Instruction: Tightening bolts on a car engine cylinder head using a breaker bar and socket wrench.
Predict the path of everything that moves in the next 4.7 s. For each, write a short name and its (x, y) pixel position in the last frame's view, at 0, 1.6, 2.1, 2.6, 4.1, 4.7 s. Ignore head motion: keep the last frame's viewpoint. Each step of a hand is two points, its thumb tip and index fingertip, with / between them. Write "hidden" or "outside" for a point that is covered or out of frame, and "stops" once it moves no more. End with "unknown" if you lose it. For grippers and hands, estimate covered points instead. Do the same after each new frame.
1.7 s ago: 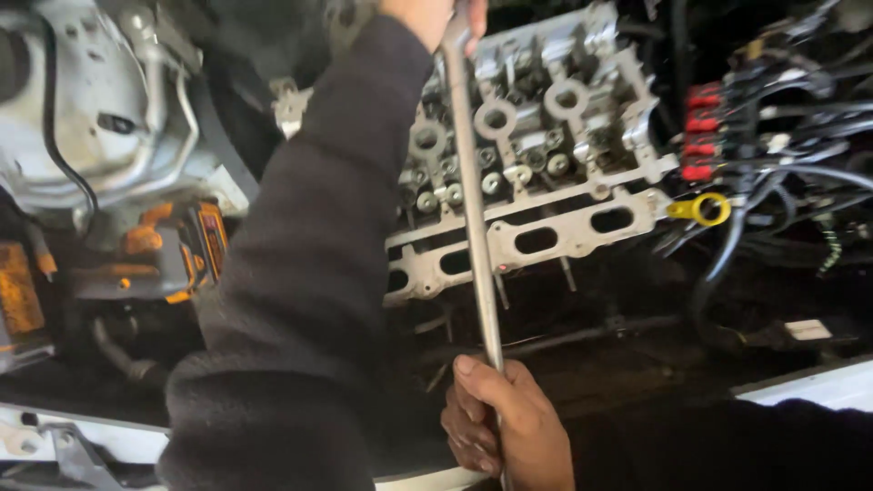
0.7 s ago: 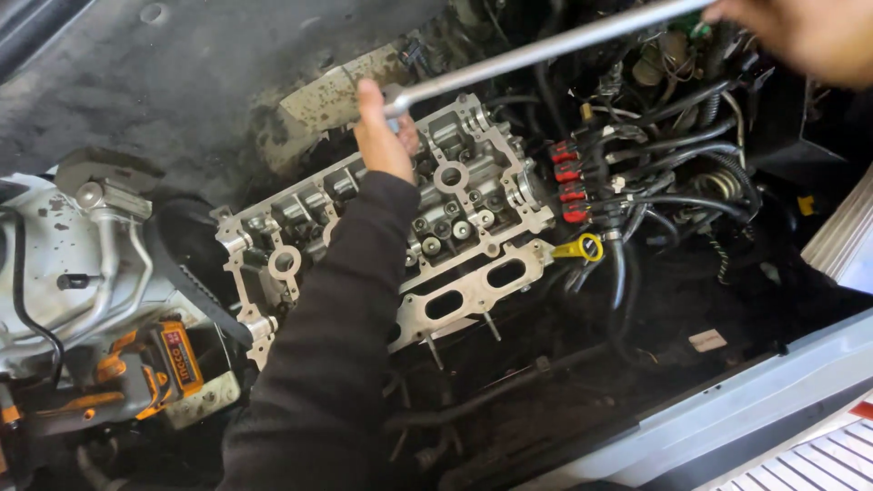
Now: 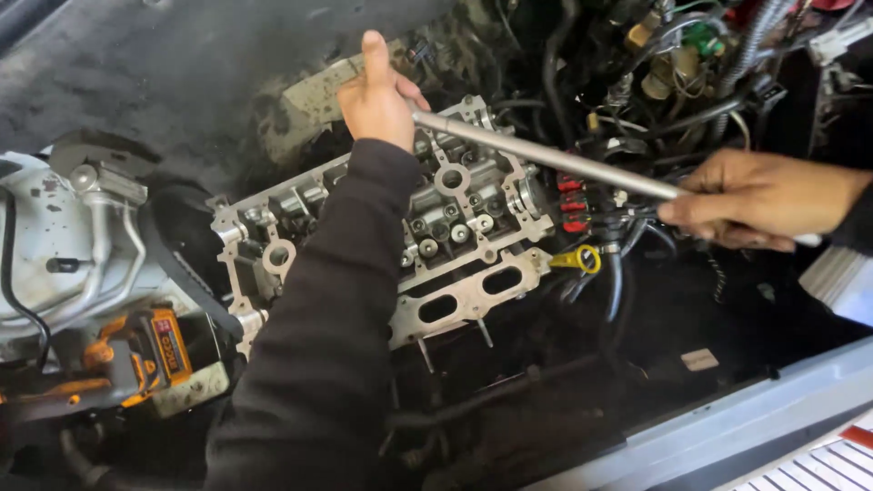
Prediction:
long steel breaker bar with socket: (600, 173) (598, 36) outside outside outside (609, 109)
left hand: (370, 40)/(407, 97) (365, 57)/(400, 100) (359, 59)/(392, 95) (340, 53)/(382, 93) (344, 77)/(374, 93) (392, 89)/(413, 97)
right hand: (664, 219)/(718, 239) (767, 58)/(792, 32) unknown

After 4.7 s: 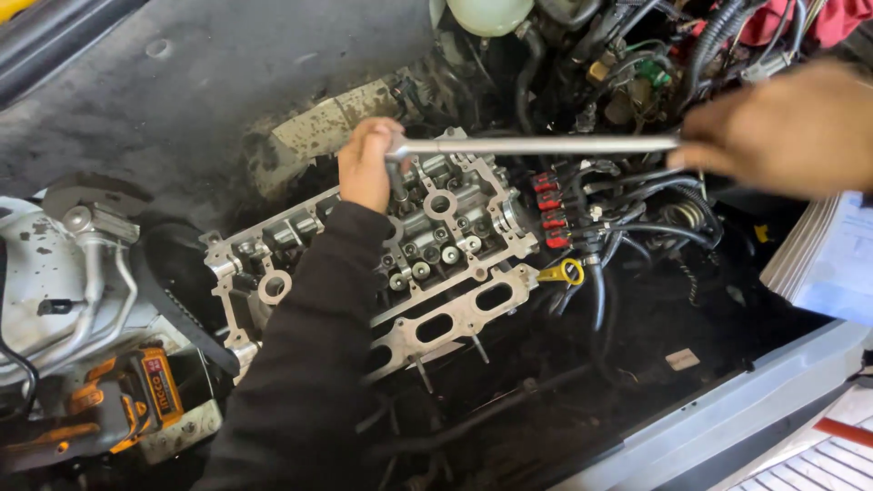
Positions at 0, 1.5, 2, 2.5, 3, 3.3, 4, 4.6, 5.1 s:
long steel breaker bar with socket: (580, 143) (398, 371) (326, 375) (316, 365) (527, 316) (559, 196) (575, 218) (582, 277) (489, 389)
right hand: (681, 158)/(703, 130) (394, 457)/outside (309, 418)/outside (314, 419)/outside (588, 436)/(576, 415) (655, 216)/(675, 191) (662, 246)/(683, 218) (645, 322)/(705, 338) (523, 482)/outside

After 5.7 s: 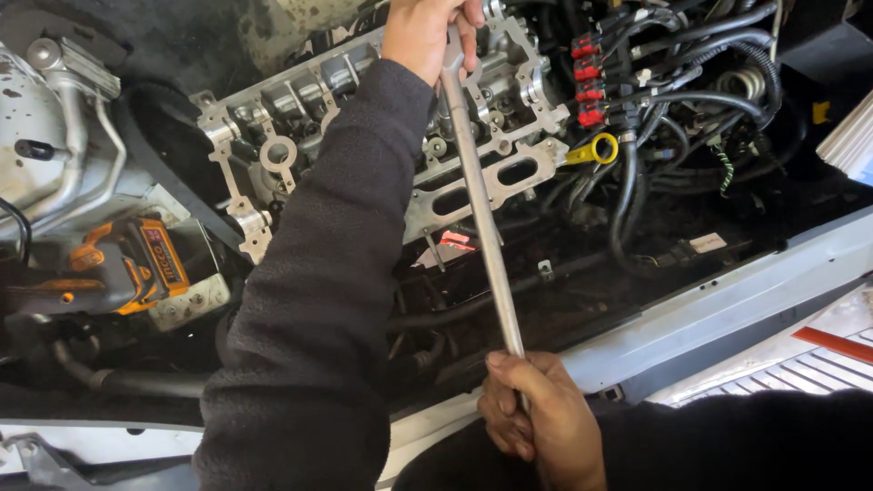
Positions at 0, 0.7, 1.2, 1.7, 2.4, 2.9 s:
long steel breaker bar with socket: (492, 259) (624, 147) outside outside (639, 82) (647, 95)
left hand: outside/(473, 19) outside outside/(440, 21) outside/(444, 25) outside/(449, 10) outside/(445, 3)
right hand: (502, 355)/(518, 407) (700, 249)/(696, 223) unknown

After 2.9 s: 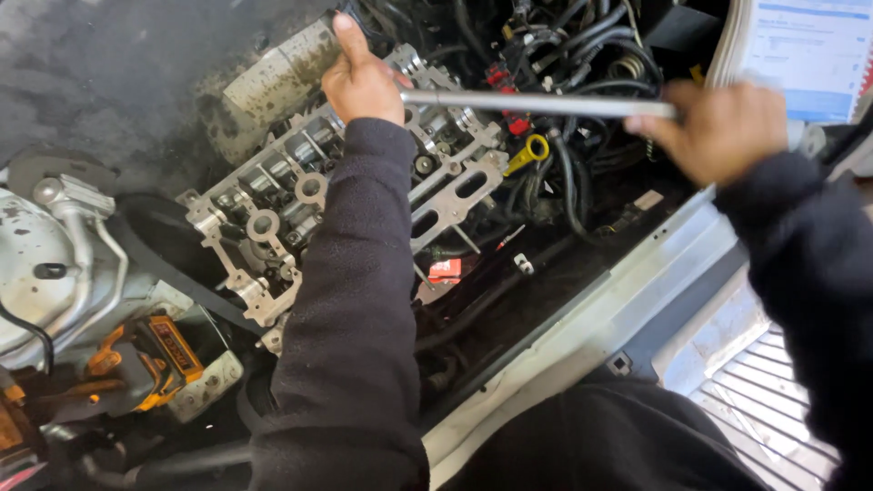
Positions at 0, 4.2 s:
long steel breaker bar with socket: (552, 104) (386, 260)
left hand: (335, 24)/(379, 80) (408, 71)/(415, 112)
right hand: (628, 135)/(672, 122) (320, 411)/(356, 445)

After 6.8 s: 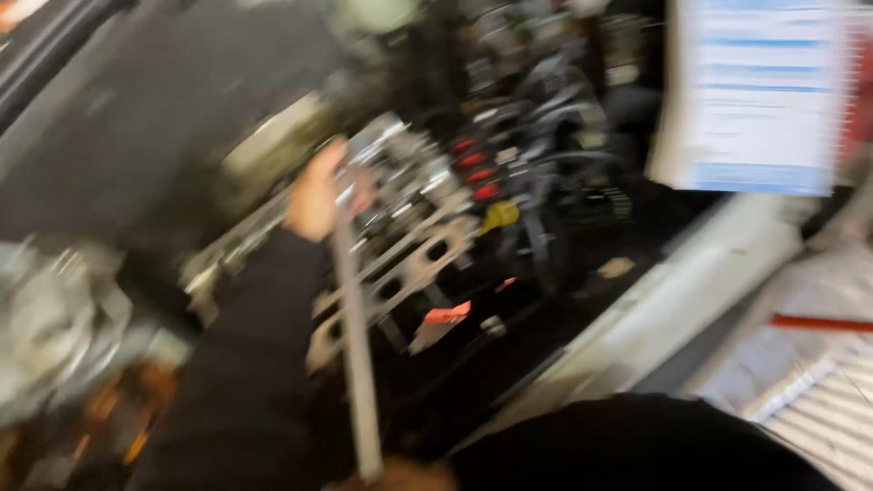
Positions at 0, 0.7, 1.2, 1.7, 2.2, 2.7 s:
long steel breaker bar with socket: (356, 334) (349, 149) (300, 121) (340, 152) (363, 180) (400, 269)
left hand: (337, 143)/(351, 196) (209, 226)/(228, 240) (207, 226)/(234, 237) (229, 232)/(236, 225) (190, 201)/(243, 222) (198, 200)/(247, 233)
right hand: (363, 481)/outside (432, 119)/(451, 90) (402, 81)/(413, 68) (403, 117)/(431, 77) (434, 159)/(480, 126) (508, 300)/(558, 304)

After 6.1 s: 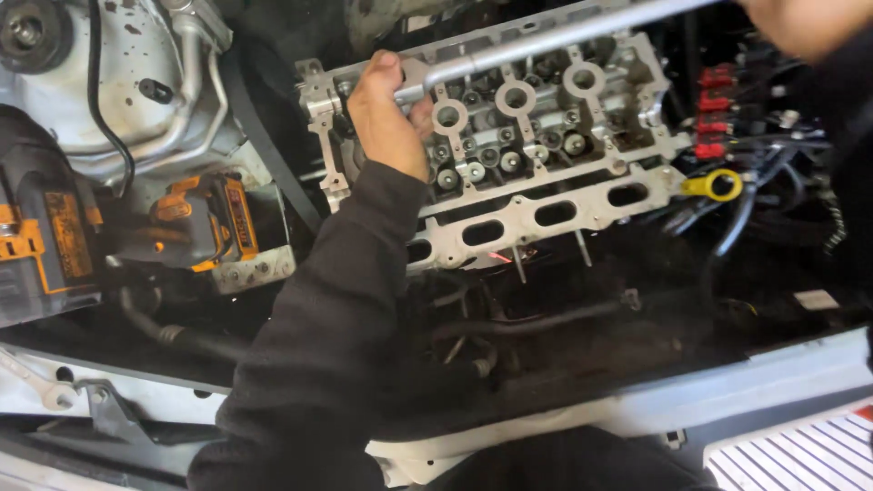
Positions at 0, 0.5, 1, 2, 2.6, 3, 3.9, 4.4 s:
long steel breaker bar with socket: (580, 31) (620, 109) (616, 156) (538, 234) (517, 271) (517, 270) (598, 206) outside
left hand: (383, 65)/(401, 69) (395, 56)/(419, 59) (410, 61)/(411, 46) (399, 58)/(432, 89) (400, 61)/(430, 77) (398, 66)/(430, 78) (384, 4)/(424, 38) outside

